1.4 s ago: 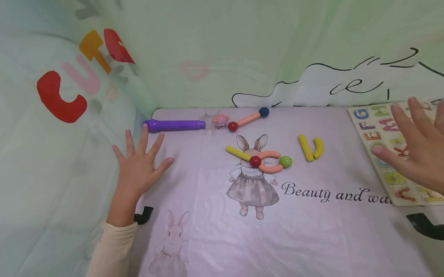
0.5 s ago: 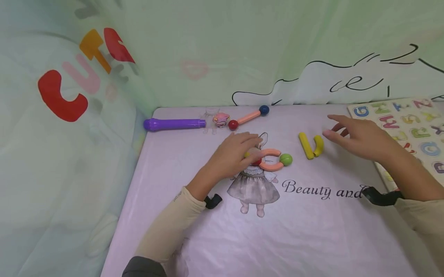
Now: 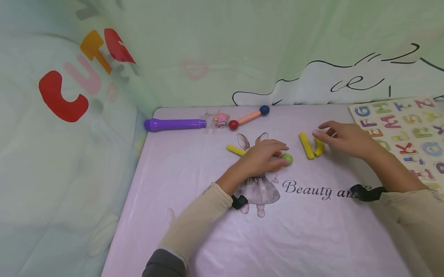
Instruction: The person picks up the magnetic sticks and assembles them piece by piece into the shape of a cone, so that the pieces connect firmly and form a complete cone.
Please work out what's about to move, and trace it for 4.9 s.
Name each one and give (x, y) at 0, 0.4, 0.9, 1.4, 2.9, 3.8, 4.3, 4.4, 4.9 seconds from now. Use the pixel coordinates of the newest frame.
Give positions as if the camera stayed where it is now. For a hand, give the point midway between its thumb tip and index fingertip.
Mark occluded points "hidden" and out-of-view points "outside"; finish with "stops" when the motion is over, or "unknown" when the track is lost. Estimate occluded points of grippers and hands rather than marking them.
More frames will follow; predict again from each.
green magnetic ball: (287, 159) (287, 159) (287, 159) (285, 155) (276, 156) (254, 167) (249, 172) (249, 175) (248, 177)
curved yellow magnetic stick: (321, 146) (320, 147) (319, 147) (321, 148) (324, 148) (308, 158) (290, 165) (287, 168) (273, 173)
straight yellow magnetic stick: (237, 151) (237, 151) (237, 151) (237, 146) (234, 146) (239, 136) stops
left hand: (299, 155) (300, 156) (299, 160) (297, 155) (287, 157) (268, 170) (262, 174) stops
right hand: (326, 132) (325, 136) (324, 139) (326, 140) (326, 140) (309, 153) (294, 164) (291, 166) (278, 172)

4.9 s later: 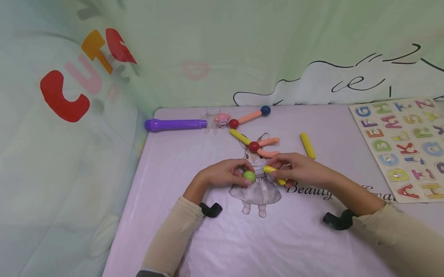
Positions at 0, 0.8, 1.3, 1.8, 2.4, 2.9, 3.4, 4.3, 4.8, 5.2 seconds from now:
green magnetic ball: (249, 177) (246, 176) (246, 175) (247, 175) (244, 173) (243, 178) (242, 181) stops
curved yellow magnetic stick: (275, 173) (265, 174) (265, 172) (264, 173) (259, 166) (256, 166) (255, 167) (252, 167) (244, 166) (243, 165)
left hand: (262, 177) (258, 176) (258, 175) (258, 173) (255, 173) (255, 171) (258, 171) (257, 173) (254, 171) (257, 165)
right hand: (279, 172) (270, 172) (270, 171) (270, 173) (269, 170) (271, 169) (272, 171) (275, 160) (274, 147) (270, 152)

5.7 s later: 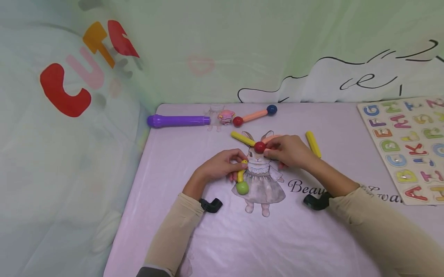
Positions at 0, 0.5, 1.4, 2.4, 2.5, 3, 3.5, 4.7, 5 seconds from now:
curved peach magnetic stick: hidden hidden (276, 158) (270, 173) (269, 173) (268, 177) (268, 178) stops
right hand: (275, 152) (276, 154) (279, 161) (277, 168) (278, 167) (278, 171) (277, 172) stops

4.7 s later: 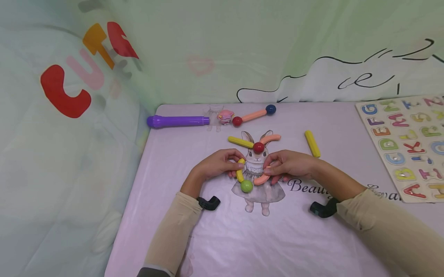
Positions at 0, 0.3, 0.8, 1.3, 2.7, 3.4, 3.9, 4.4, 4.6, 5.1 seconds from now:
curved peach magnetic stick: (264, 178) (264, 178) (265, 181) (264, 182) (263, 183) (263, 185) stops
right hand: (274, 171) (273, 171) (274, 174) (273, 176) (275, 178) (276, 176) (275, 165) (269, 146) (266, 145) (260, 147)

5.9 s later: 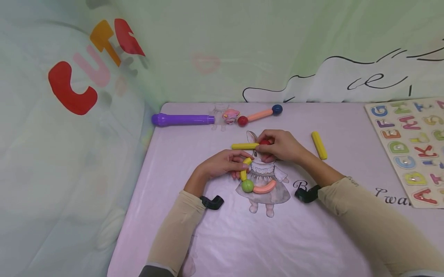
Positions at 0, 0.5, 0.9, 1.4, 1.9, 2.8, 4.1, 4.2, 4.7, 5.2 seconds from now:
red magnetic ball: (266, 143) (266, 140) (267, 139) (269, 136) (273, 136) (277, 137) (279, 148) (279, 149) (279, 155) (276, 159)
straight yellow magnetic stick: (245, 146) (245, 145) (245, 145) (248, 136) (248, 141) stops
right hand: (267, 147) (267, 144) (267, 143) (269, 140) (270, 141) (274, 142) (283, 142) (284, 145) (282, 156) (279, 162)

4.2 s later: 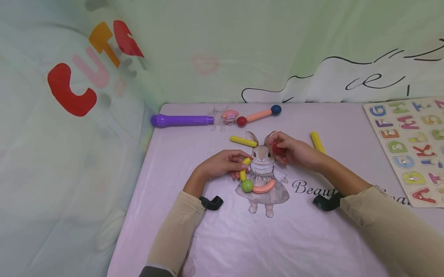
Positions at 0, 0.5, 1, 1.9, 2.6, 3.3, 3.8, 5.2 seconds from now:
green magnetic ball: (248, 186) (248, 186) (248, 186) (247, 186) (247, 186) (247, 186) (247, 186) (244, 200)
curved yellow magnetic stick: (243, 169) (243, 169) (243, 170) (242, 169) (243, 169) (243, 170) (243, 170) (239, 183)
curved peach magnetic stick: (265, 189) (265, 189) (265, 189) (265, 189) (265, 189) (265, 189) (265, 189) (262, 201)
red magnetic ball: (278, 149) (277, 156) (275, 159) (261, 159) (258, 158) (256, 156) (255, 156) (251, 170)
right hand: (283, 145) (281, 157) (278, 162) (267, 160) (264, 154) (263, 154) (264, 153) (283, 141)

